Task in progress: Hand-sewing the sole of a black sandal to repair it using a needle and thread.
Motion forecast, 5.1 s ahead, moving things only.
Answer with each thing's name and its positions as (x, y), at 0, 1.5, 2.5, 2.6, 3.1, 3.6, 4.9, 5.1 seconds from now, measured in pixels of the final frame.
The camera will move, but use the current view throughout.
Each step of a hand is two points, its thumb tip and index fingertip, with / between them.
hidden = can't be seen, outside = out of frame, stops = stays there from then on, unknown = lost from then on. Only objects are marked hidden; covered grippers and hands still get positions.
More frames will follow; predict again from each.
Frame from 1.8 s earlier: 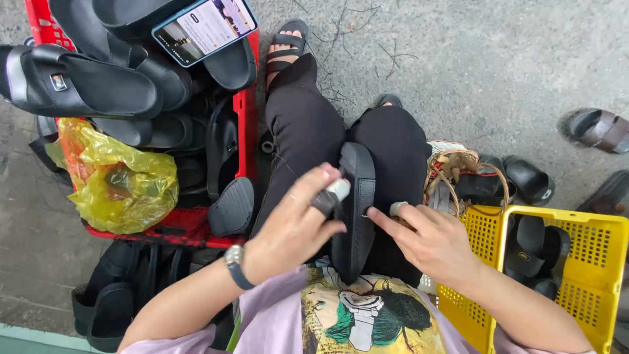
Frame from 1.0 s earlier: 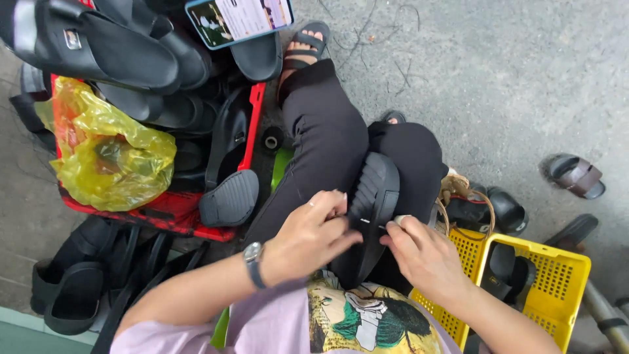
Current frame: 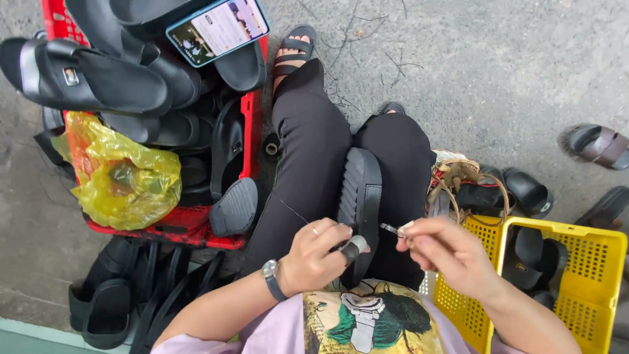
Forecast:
black sandal with ridged sole: (360, 212) (356, 226) (358, 222) (357, 221) (357, 216) stops
wooden-handled sewing awl: (397, 232) (415, 259) (375, 223) (373, 223) (401, 222) (382, 227) (405, 233) (400, 216)
black sewing thread: (295, 212) hidden hidden hidden hidden (296, 207) (346, 174) (319, 187)
left hand: (360, 243)/(348, 250) (353, 209)/(356, 208) (362, 236)/(347, 193) (353, 237)/(332, 221) (345, 230)/(343, 214) (355, 238)/(352, 241) (324, 94)/(339, 122) (301, 134)/(278, 141)
right hand: (423, 244)/(409, 234) (391, 256)/(384, 250) (376, 229)/(367, 219) (377, 234)/(378, 216) (398, 232)/(373, 211) (403, 236)/(389, 219) (387, 221)/(377, 216) (396, 222)/(377, 204)

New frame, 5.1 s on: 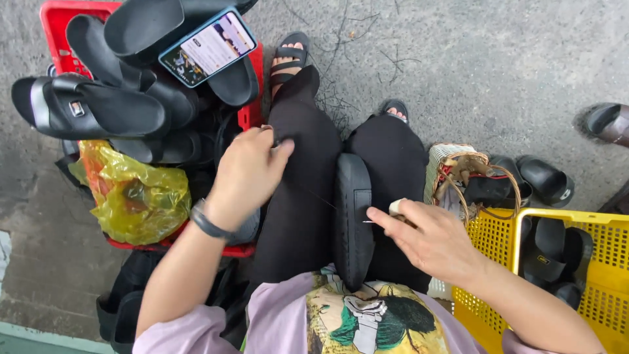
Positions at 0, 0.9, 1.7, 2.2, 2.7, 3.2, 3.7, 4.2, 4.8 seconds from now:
wooden-handled sewing awl: (395, 220) (375, 214) (399, 244) (403, 216) (407, 230) (399, 207) (377, 208) (382, 212) hidden
black sewing thread: (314, 196) hidden hidden hidden (344, 170) hidden hidden hidden (394, 183)
left hand: (292, 146)/(272, 155) (342, 258)/(343, 231) (367, 236)/(379, 229) (358, 237)/(333, 191) (320, 91)/(348, 115) (323, 179)/(320, 169) (361, 219)/(334, 201) (347, 224)/(343, 208) (363, 234)/(349, 232)
right hand: (391, 226)/(371, 210) (385, 222)/(382, 207) (421, 249)/(404, 235) (395, 250)/(391, 190) (387, 218)/(376, 219) (400, 212)/(368, 197) (382, 216)/(365, 203) (387, 224)/(374, 204) (497, 213)/(490, 200)

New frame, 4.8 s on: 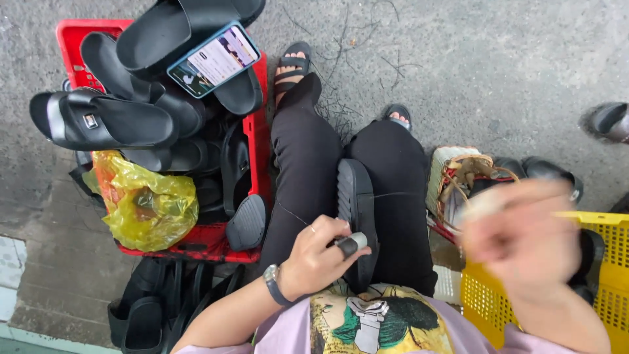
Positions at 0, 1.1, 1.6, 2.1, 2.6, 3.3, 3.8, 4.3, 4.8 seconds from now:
wooden-handled sewing awl: hidden (397, 215) (374, 211) (379, 210) (390, 227) (388, 224) (387, 221) (400, 218) (400, 221)
black sewing thread: (391, 195) (316, 202) (308, 207) (300, 211) (292, 215) (391, 217) (297, 213) (378, 227) (339, 175)
left hand: (363, 245)/(348, 245) (274, 162)/(272, 155) (363, 226)/(336, 210) (355, 235)/(342, 209) (361, 237)/(364, 238) (364, 241)/(352, 238) (368, 232)/(360, 241) (348, 231)/(330, 206) (306, 93)/(327, 121)
right hand: (493, 223)/(485, 210) (396, 220)/(366, 206) (378, 218)/(368, 205) (382, 220)/(366, 202) (408, 234)/(392, 222) (418, 240)/(416, 239) (402, 228)/(392, 211) (403, 234)/(413, 219) (385, 208)/(366, 208)

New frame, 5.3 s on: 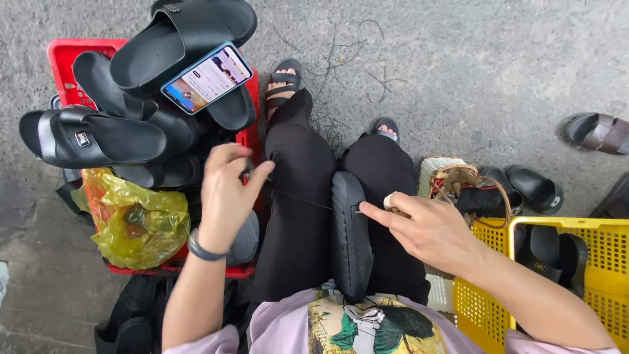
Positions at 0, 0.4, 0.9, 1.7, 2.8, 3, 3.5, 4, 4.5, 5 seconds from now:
wooden-handled sewing awl: (391, 210) (385, 214) (382, 211) (369, 212) (387, 217) (391, 218) (384, 215) (388, 220) (392, 224) (390, 202)
black sewing thread: (305, 201) (301, 208) (297, 218) hidden (387, 220) (288, 217) (287, 212) (380, 209) (327, 178) hidden
left hand: (274, 166)/(258, 173) (354, 226)/(338, 193) (252, 199)/(232, 203) (344, 240)/(328, 231) (359, 237)/(349, 239) (361, 236)/(346, 242) (357, 233)/(341, 239) (347, 227)/(325, 219) (305, 125)/(315, 140) (317, 187)/(298, 186)
right hand: (391, 216)/(358, 205) (390, 220)/(363, 206) (387, 228)/(365, 208) (379, 222)/(370, 202) (464, 230)/(455, 214) (397, 227)/(382, 213) (395, 224)/(381, 209) (433, 231)/(422, 199) (376, 220)/(363, 216) (389, 210)/(361, 199)

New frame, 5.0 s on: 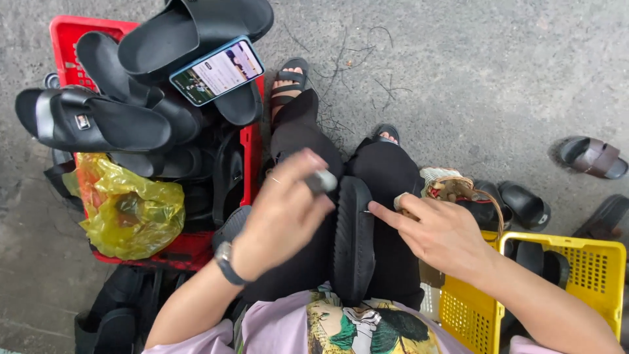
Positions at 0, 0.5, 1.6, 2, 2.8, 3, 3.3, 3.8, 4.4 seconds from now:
wooden-handled sewing awl: (401, 212) (376, 214) (396, 237) (476, 227) (411, 229) (384, 221) (406, 214) (399, 217) (385, 216)
black sewing thread: hidden hidden hidden (297, 210) (346, 171) (333, 181) (329, 186) (323, 192) (317, 199)
left hand: (332, 192)/(313, 190) (364, 229)/(334, 212) (366, 232)/(373, 230) (371, 241)/(357, 242) (312, 79)/(344, 106) (286, 82)/(295, 111) (288, 150)/(273, 133) (364, 229)/(341, 208) (246, 182)/(221, 154)
right hand: (399, 220)/(372, 207) (383, 220)/(371, 208) (430, 242)/(401, 226) (494, 216)/(497, 203) (395, 219)/(374, 220) (395, 222)/(378, 213) (405, 219)/(374, 205) (399, 225)/(375, 209) (388, 230)/(373, 213)

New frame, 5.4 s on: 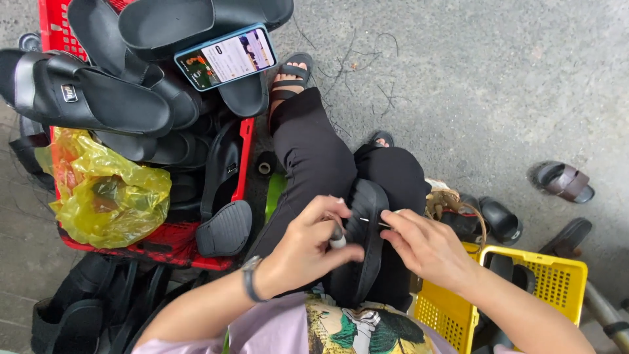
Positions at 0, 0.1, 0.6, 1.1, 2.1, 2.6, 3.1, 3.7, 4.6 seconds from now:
black sandal with ridged sole: (361, 242) (363, 243) (360, 243) (371, 251) (374, 245) (375, 246) (374, 244) (361, 253) (361, 240)
wooden-handled sewing awl: (383, 224) (384, 225) (421, 224) (401, 256) (425, 227) (419, 239) (438, 251) (417, 268) (416, 249)
black sewing thread: hidden hidden (289, 216) (301, 217) (322, 220) (321, 222) (320, 222) (331, 227) (386, 231)
left hand: (360, 254)/(335, 247) (349, 253)/(361, 244) (364, 233)/(359, 215) (371, 247)/(367, 243) (358, 239)/(360, 237) (360, 245)/(362, 241) (357, 245)/(361, 243) (289, 226)/(286, 217) (367, 232)/(341, 227)
right hand: (389, 236)/(387, 213) (390, 235)/(389, 216) (415, 238)/(386, 215) (389, 263)/(388, 257) (404, 232)/(409, 223) (402, 249)/(404, 250) (425, 255)/(424, 253) (400, 272)/(400, 266) (406, 251)/(404, 247)

